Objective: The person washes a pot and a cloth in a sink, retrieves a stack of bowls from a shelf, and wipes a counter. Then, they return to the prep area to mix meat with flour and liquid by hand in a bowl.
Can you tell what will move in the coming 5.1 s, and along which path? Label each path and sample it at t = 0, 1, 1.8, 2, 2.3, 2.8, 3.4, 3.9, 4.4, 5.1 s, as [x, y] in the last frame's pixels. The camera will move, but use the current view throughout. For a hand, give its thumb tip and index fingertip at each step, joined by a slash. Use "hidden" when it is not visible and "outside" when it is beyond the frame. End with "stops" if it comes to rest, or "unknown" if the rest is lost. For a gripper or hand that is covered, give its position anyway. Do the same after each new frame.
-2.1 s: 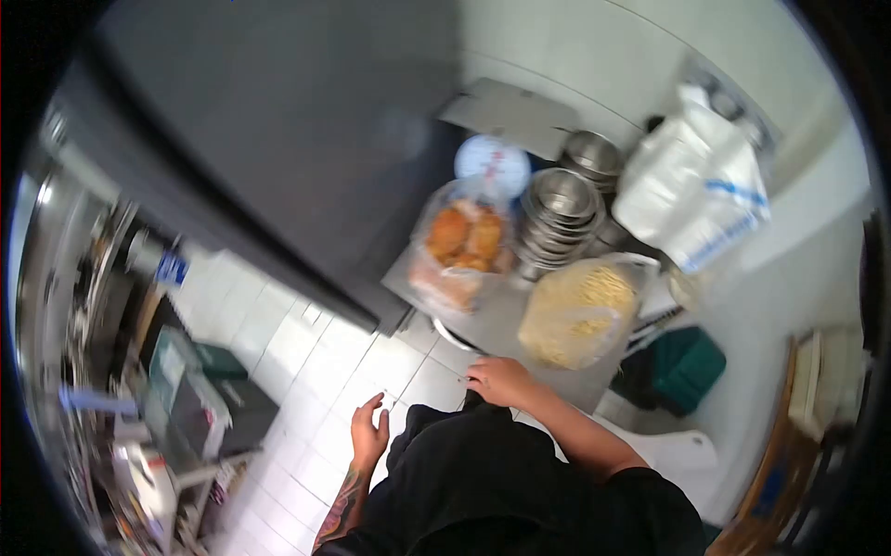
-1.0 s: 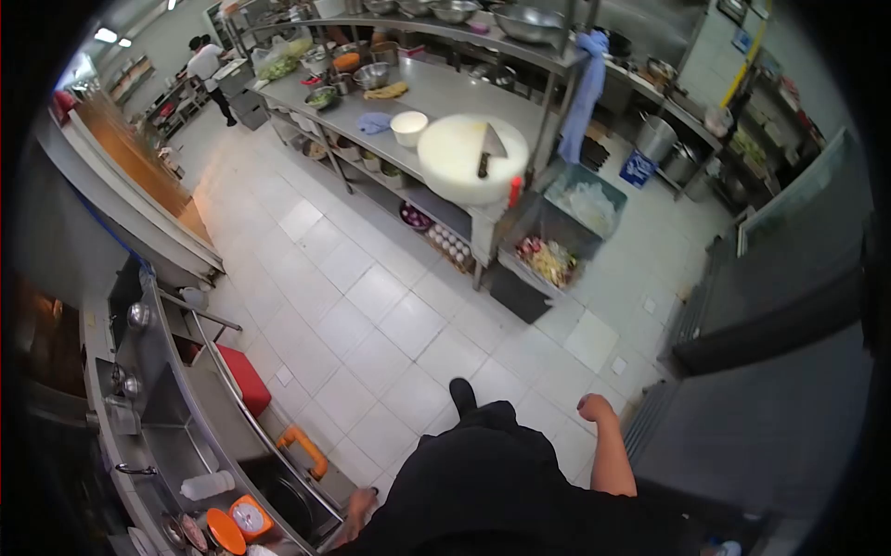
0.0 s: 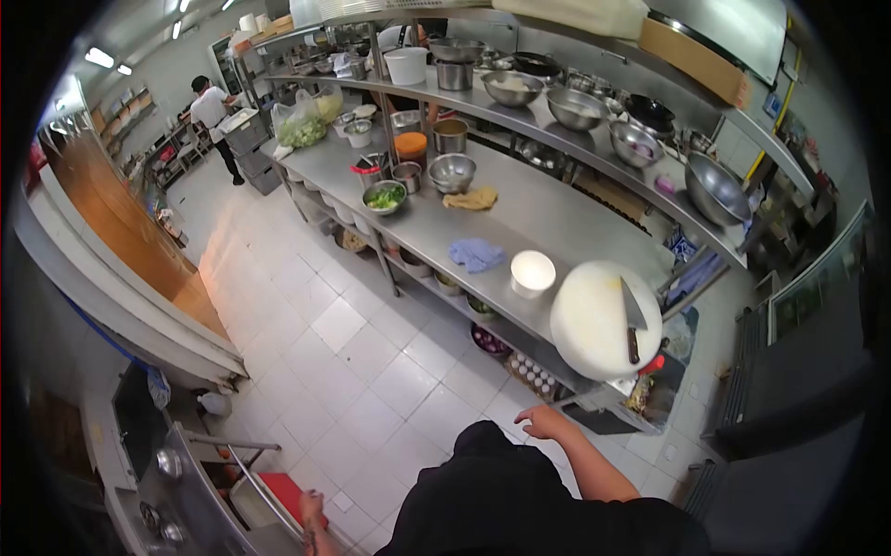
small white food scrap: hidden hidden hidden hidden hidden hidden hidden hidden [287, 127] [299, 113]
left hand: [323, 490]/[315, 486] [298, 424]/[306, 425] [253, 313]/[256, 321] [242, 303]/[245, 312] [218, 275]/[220, 283] [207, 177]/[208, 178] [229, 165]/[230, 166] [281, 123]/[283, 122] [289, 130]/[288, 127] [296, 110]/[298, 109]
right hand: [528, 427]/[516, 419] [474, 268]/[482, 251] [293, 182]/[298, 184] [273, 164]/[277, 163] [274, 158]/[276, 153] [256, 148]/[261, 148] [258, 127]/[262, 126] [281, 127]/[284, 127] [310, 127]/[312, 128] [305, 113]/[304, 116]

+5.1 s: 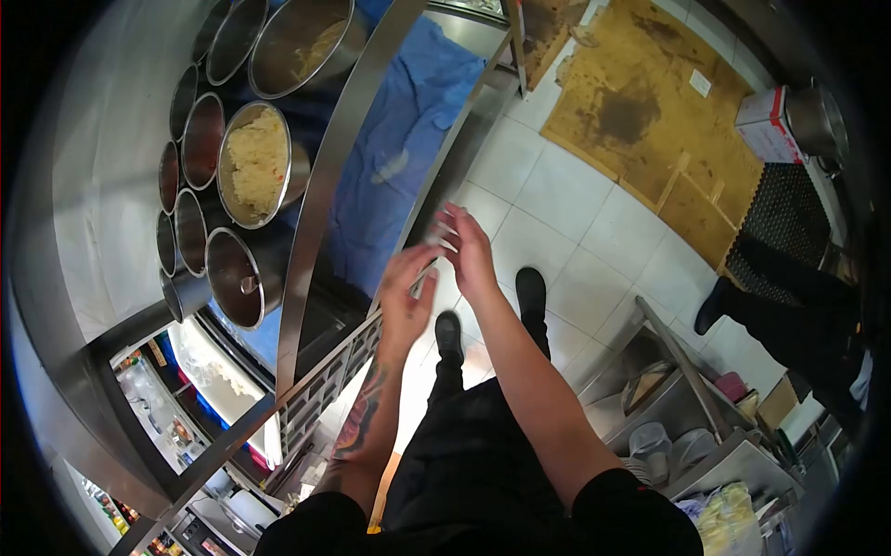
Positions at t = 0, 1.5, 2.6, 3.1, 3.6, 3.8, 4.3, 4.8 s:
blue cloth: [397, 142] [404, 320] [503, 494] [583, 532] [625, 551] [616, 546] [648, 546] outside
small white food scrap: [437, 239] [547, 428] outside outside outside outside outside hidden
left hand: [427, 263]/[428, 244] [369, 316]/[388, 293] [517, 507]/[516, 502] [596, 544]/[592, 542] outside [627, 554]/[624, 554] [657, 554]/[653, 553] outside
right hand: [458, 210]/[446, 206] [564, 421]/[556, 410] outside outside outside outside outside outside

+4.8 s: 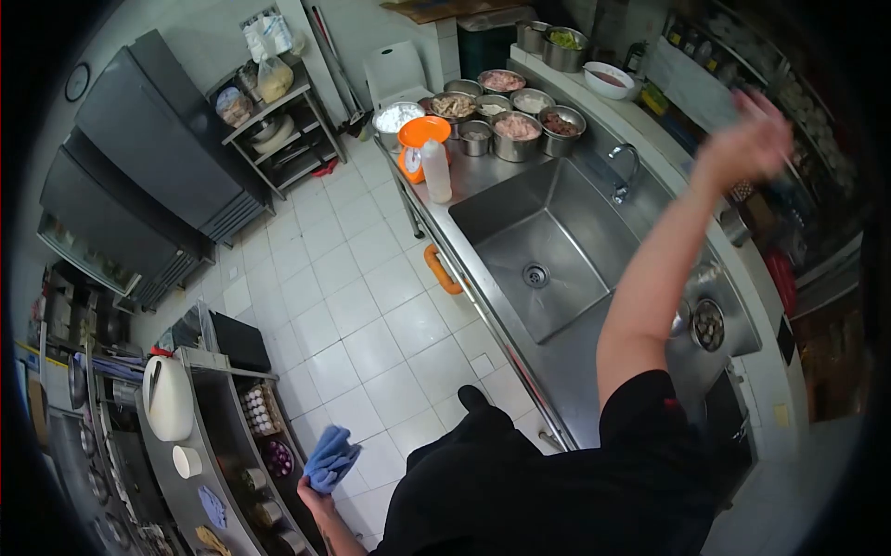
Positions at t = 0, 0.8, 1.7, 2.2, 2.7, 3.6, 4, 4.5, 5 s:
blue cloth: [331, 459] [354, 421] [558, 201] [560, 205] [573, 190] [577, 189] [577, 190] [577, 189] [585, 185]
left hand: [305, 472]/[312, 461] [331, 415]/[336, 399] [567, 169]/[573, 168] [561, 191]/[560, 195] [592, 175]/[593, 177] [582, 169]/[583, 168] [584, 168]/[585, 167] [588, 172]/[594, 173] [585, 203]/[599, 184]
right hand: [764, 107]/[763, 107] [512, 283]/[508, 284] [584, 180]/[574, 190] [579, 187]/[578, 191] [589, 177]/[596, 176] [596, 173]/[596, 175] [596, 177]/[598, 179] [585, 169]/[589, 168] [606, 176]/[597, 177]

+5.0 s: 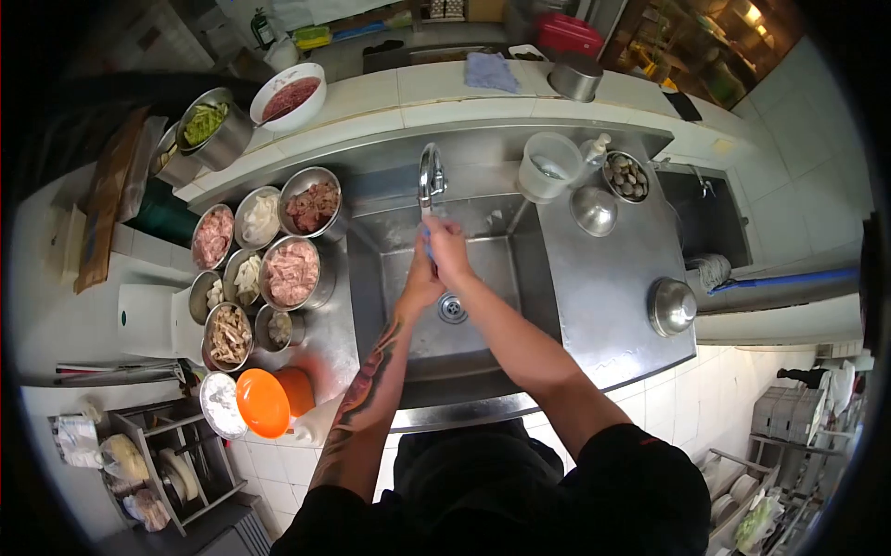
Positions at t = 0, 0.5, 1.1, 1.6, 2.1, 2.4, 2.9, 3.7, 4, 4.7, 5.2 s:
blue cloth: [427, 246] [450, 240] [435, 238] [455, 271] [512, 248] [514, 235] [450, 276] [441, 266] [402, 252] [434, 263] [440, 258]
left hand: [448, 258]/[434, 225] [435, 259]/[428, 245] [452, 269]/[435, 232] [455, 256]/[452, 241] [449, 279]/[448, 262] [437, 294]/[437, 279] [459, 263]/[454, 230] [443, 259]/[448, 238] [391, 243]/[389, 227] [434, 247]/[431, 241] [419, 232]/[433, 231]
right hand: [431, 211]/[425, 222] [467, 156]/[460, 190] [427, 222]/[427, 230] [468, 199]/[456, 223] [582, 158]/[557, 194] [619, 156]/[595, 171] [444, 215]/[441, 223] [442, 279]/[454, 238] [408, 266]/[407, 246] [466, 272]/[446, 264] [453, 246]/[452, 235]

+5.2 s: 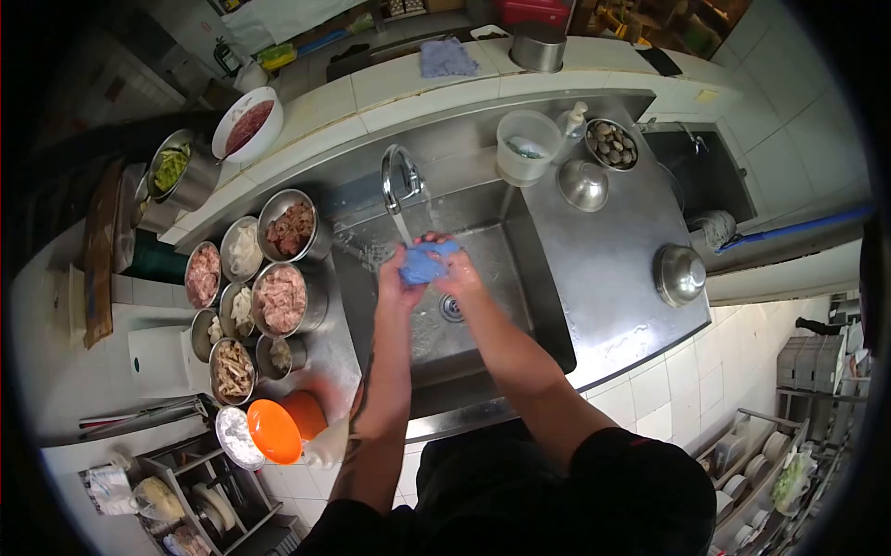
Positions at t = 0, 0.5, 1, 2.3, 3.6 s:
blue cloth: [425, 261] [410, 270] [444, 271] [462, 323] [694, 482]
left hand: [398, 239]/[414, 235] [424, 242]/[411, 237] [451, 317]/[471, 310] [471, 342]/[470, 329] [685, 415]/[688, 383]
right hand: [435, 247]/[433, 235] [418, 188]/[409, 193] [461, 240]/[423, 258] [392, 365]/[398, 355] [687, 478]/[700, 471]

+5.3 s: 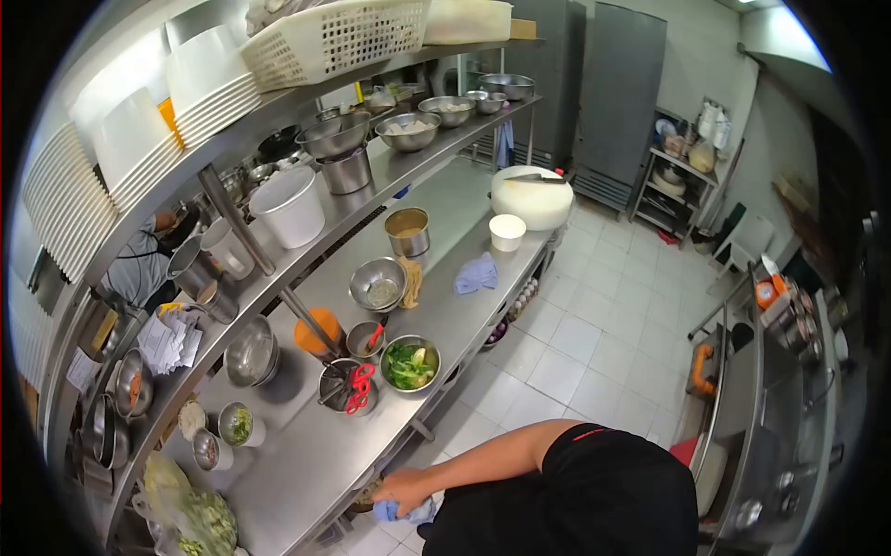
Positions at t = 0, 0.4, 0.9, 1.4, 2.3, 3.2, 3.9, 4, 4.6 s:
blue cloth: [404, 510] [353, 523] [281, 484] [323, 455] stops
paper order ticket: [82, 371] [82, 371] [82, 371] [82, 371] [91, 377] [90, 371] [91, 352] stops
left hand: [374, 554]/[383, 555] [319, 529]/[344, 520] [342, 528]/[336, 524] [126, 451]/[111, 430] [107, 418]/[79, 374] [108, 413]/[76, 373] [158, 531]/[155, 529] [165, 530]/[162, 529] [173, 551]/[158, 537]
right hand: [404, 510]/[381, 499] [336, 501]/[340, 509] [275, 490]/[276, 475] [345, 481]/[318, 461] [345, 481]/[322, 462] [341, 480]/[319, 462] [326, 482]/[311, 457] [315, 482]/[309, 458] [314, 489]/[313, 469]

